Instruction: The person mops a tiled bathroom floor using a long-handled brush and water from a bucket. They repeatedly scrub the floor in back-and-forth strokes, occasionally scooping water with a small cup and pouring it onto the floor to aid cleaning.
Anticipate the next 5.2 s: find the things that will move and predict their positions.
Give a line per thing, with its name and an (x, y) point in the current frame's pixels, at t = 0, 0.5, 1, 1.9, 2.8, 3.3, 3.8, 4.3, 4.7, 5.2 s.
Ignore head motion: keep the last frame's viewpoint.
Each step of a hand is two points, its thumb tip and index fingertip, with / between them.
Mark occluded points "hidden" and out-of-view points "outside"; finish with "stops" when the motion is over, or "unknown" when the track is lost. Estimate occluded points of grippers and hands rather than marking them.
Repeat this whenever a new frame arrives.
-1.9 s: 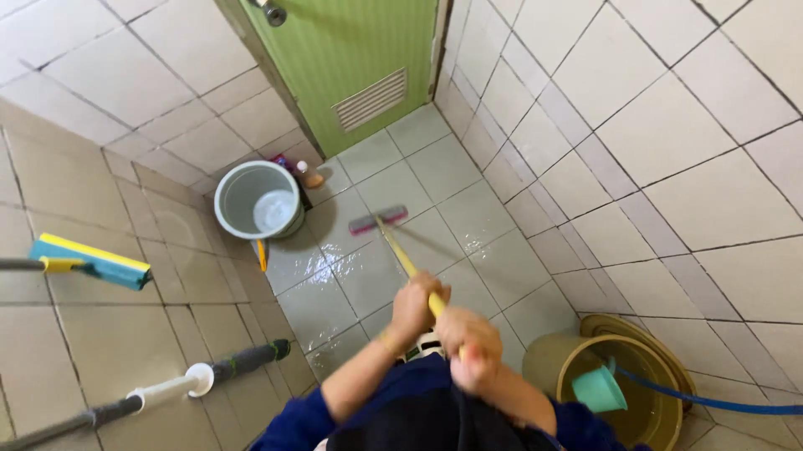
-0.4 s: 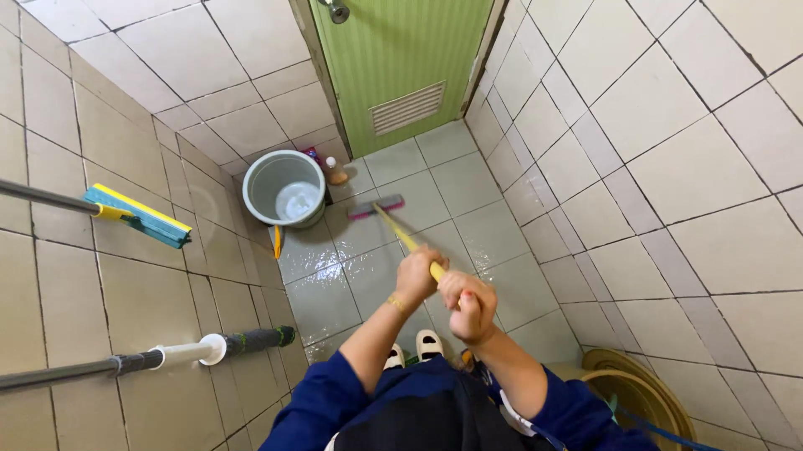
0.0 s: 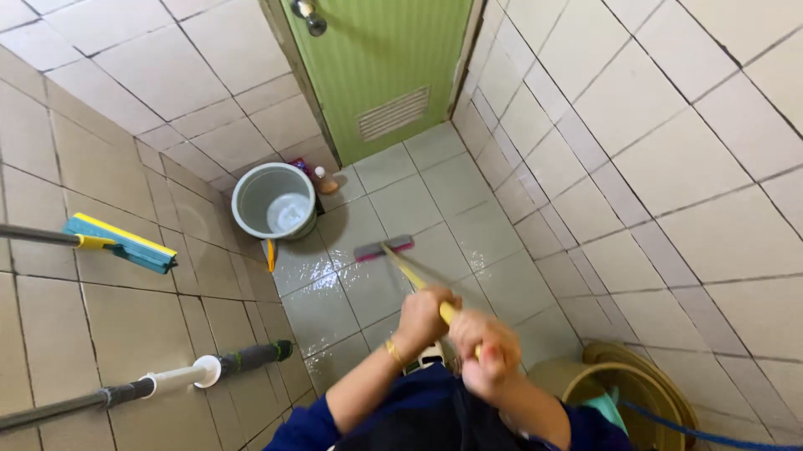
yellow long-handled floor brush: (415, 279) (439, 298) (444, 297) (432, 238) (423, 236) (388, 231) (383, 270) (436, 298) (466, 329) (490, 326)
left hand: (456, 306)/(449, 308) (475, 332)/(460, 337) (472, 335)/(457, 338) (456, 270)/(448, 273) (454, 266)/(447, 266) (419, 266)/(414, 269) (445, 277)/(438, 285) (477, 308)/(465, 318) (515, 359)/(500, 362) (528, 356)/(511, 356)
right hand: (487, 345)/(467, 360) (504, 386)/(484, 398) (488, 390)/(484, 404) (473, 303)/(465, 320) (478, 289)/(466, 313) (423, 305)/(425, 321) (461, 306)/(454, 329) (540, 358)/(521, 379) (627, 430)/(583, 388) (563, 390)/(556, 395)

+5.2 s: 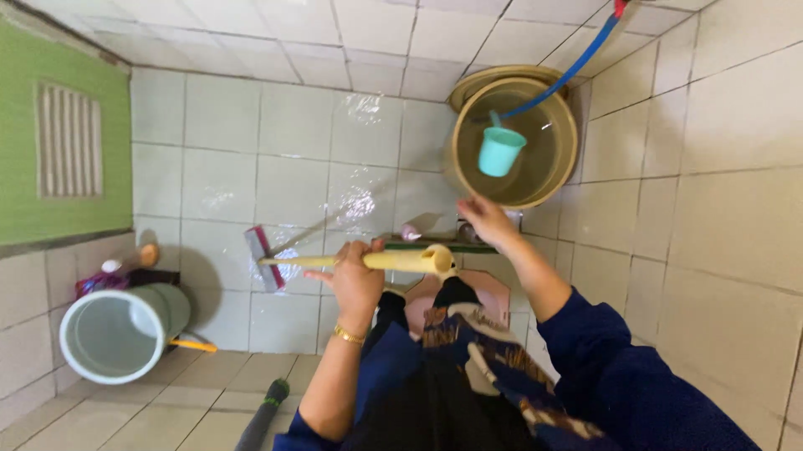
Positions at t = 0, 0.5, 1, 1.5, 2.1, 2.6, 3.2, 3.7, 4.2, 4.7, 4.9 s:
yellow long-handled floor brush: (329, 261) (340, 187) (370, 164) (374, 166) (370, 168) (371, 168) (330, 204) (329, 242) (314, 228) (221, 248) (189, 255)
turquoise water dipper cup: (499, 150) (499, 150) (499, 150) (437, 150) (441, 145) (437, 147) (451, 61) (474, 53) (374, 82) (113, 138) (52, 201)
left hand: (382, 241)/(374, 255) (388, 171)/(378, 180) (381, 165)/(375, 159) (379, 165)/(375, 160) (373, 164)/(368, 163) (374, 163)/(369, 166) (378, 185)/(367, 194) (381, 212)/(374, 224) (355, 191)/(348, 189) (223, 195)/(222, 204) (181, 209)/(184, 219)
right hand: (457, 207)/(461, 210) (474, 173)/(486, 163) (460, 171)/(471, 161) (457, 150)/(460, 150) (465, 168)/(466, 160) (448, 174)/(452, 183) (459, 100)/(463, 97) (488, 87)/(490, 84) (389, 130)/(395, 112) (195, 164)/(188, 150) (113, 198)/(113, 185)

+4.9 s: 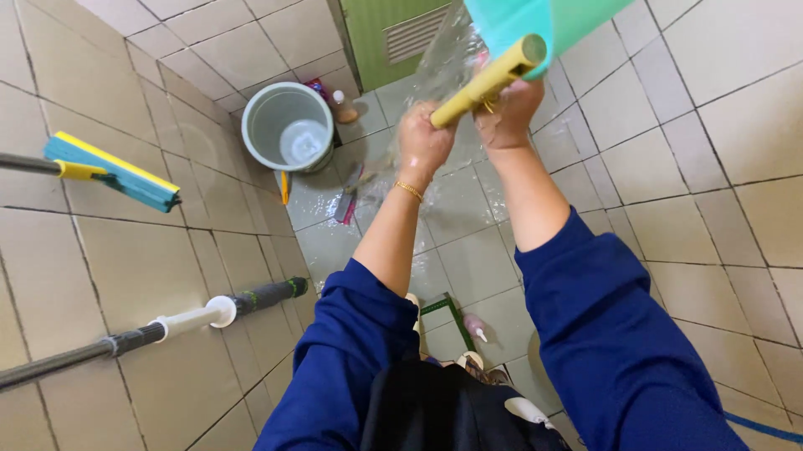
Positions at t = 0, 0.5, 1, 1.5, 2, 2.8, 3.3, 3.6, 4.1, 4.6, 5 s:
yellow long-handled floor brush: (408, 140) (388, 153) (419, 207) (494, 299) (464, 310) (466, 376) (479, 360) (529, 424) (490, 359) (517, 445) outside
turquoise water dipper cup: (540, 25) (575, 112) (653, 366) outside stops
left hand: (457, 113)/(443, 119) (438, 123)/(424, 135) (466, 210)/(453, 212) (534, 339)/(545, 332) (499, 328)/(491, 324) (529, 366)/(517, 373) (527, 342)/(514, 345) (584, 414)/(562, 419) (540, 341)/(525, 350) (565, 403)/(542, 417) (572, 439)/outside
right hand: (479, 59)/(497, 54) (529, 167)/(546, 151) (632, 379)/(628, 379) outside/(661, 393) (585, 413)/(585, 441) outside outside outside outside outside outside

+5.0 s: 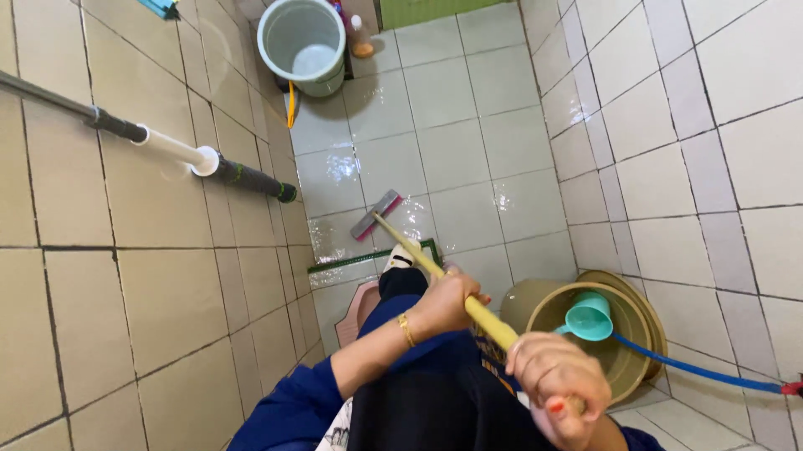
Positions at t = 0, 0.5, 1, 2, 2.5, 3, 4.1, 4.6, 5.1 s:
yellow long-handled floor brush: (427, 263) (381, 198) (394, 173) (445, 152) (433, 146) (397, 112) (341, 166) (435, 201) (472, 223)
left hand: (484, 301)/(469, 310) (433, 229)/(419, 234) (437, 227)/(427, 226) (479, 224)/(465, 226) (471, 217)/(457, 220) (440, 173)/(429, 175) (403, 198)/(395, 204) (486, 249)/(480, 256) (495, 278)/(502, 281)
right hand: (550, 406)/(542, 409) (456, 268)/(456, 297) (461, 251)/(452, 276) (500, 215)/(495, 226) (474, 183)/(474, 201) (446, 156)/(439, 188) (396, 203)/(403, 229) (521, 281)/(523, 295) (571, 319)/(564, 330)

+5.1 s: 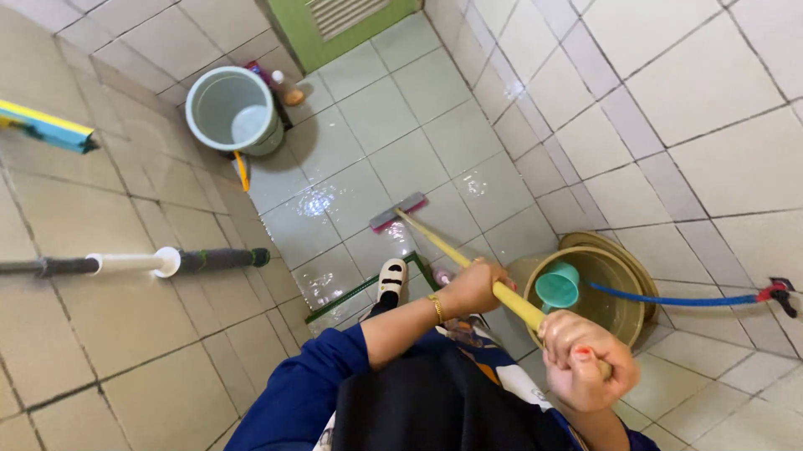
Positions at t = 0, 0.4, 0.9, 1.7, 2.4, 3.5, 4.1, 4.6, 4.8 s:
yellow long-handled floor brush: (459, 258) (437, 218) (479, 231) (518, 262) (476, 238) (373, 145) (313, 154) (295, 179) (310, 205)
left hand: (497, 293)/(505, 294) (471, 254)/(457, 254) (487, 277)/(483, 274) (518, 315)/(518, 304) (494, 281)/(480, 281) (429, 171)/(419, 178) (368, 207)/(355, 180) (297, 260)/(280, 237) (282, 256)/(290, 245)
right hand: (576, 351)/(573, 362) (518, 290)/(506, 315) (542, 329)/(528, 338) (594, 388)/(588, 396) (562, 318)/(541, 352) (447, 164)/(446, 194) (311, 270)/(303, 219) (303, 268)/(286, 247) (339, 222)/(302, 206)

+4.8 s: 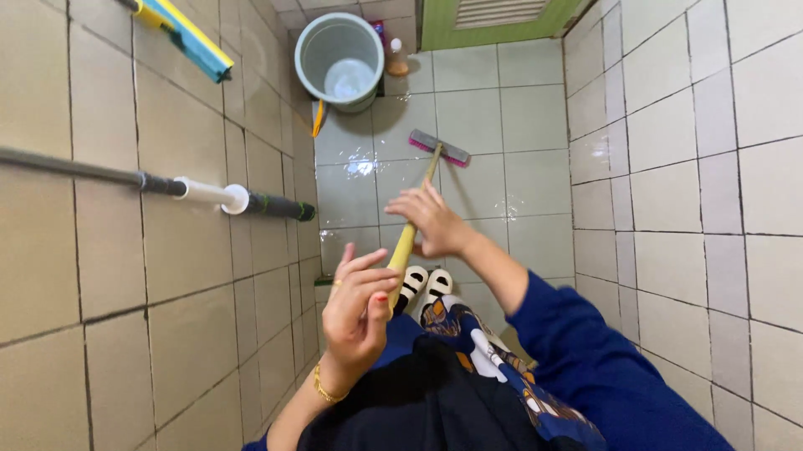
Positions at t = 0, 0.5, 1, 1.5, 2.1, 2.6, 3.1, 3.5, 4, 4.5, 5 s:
yellow long-handled floor brush: (410, 228) (415, 240) (486, 195) (496, 220) (509, 258) (504, 261) (539, 264) (467, 244) (473, 184) (492, 144) (446, 147)
left hand: (388, 293)/(400, 285) (354, 360)/(364, 380) (465, 244)/(451, 277) (506, 294)/(469, 313) (541, 349)/(494, 358) (528, 316)/(474, 331) (526, 326)/(483, 332) (494, 399)/(438, 381) (520, 279)/(471, 299) (512, 215)/(486, 239) (486, 201)/(469, 230)
right hand: (412, 239)/(389, 210) (378, 271)/(393, 277) (456, 207)/(465, 215) (465, 227)/(473, 242) (470, 262)/(473, 269) (463, 255)/(465, 272) (496, 263)/(499, 278) (438, 261)/(445, 270) (451, 217)/(461, 224) (472, 188)/(481, 184) (430, 189)/(437, 188)

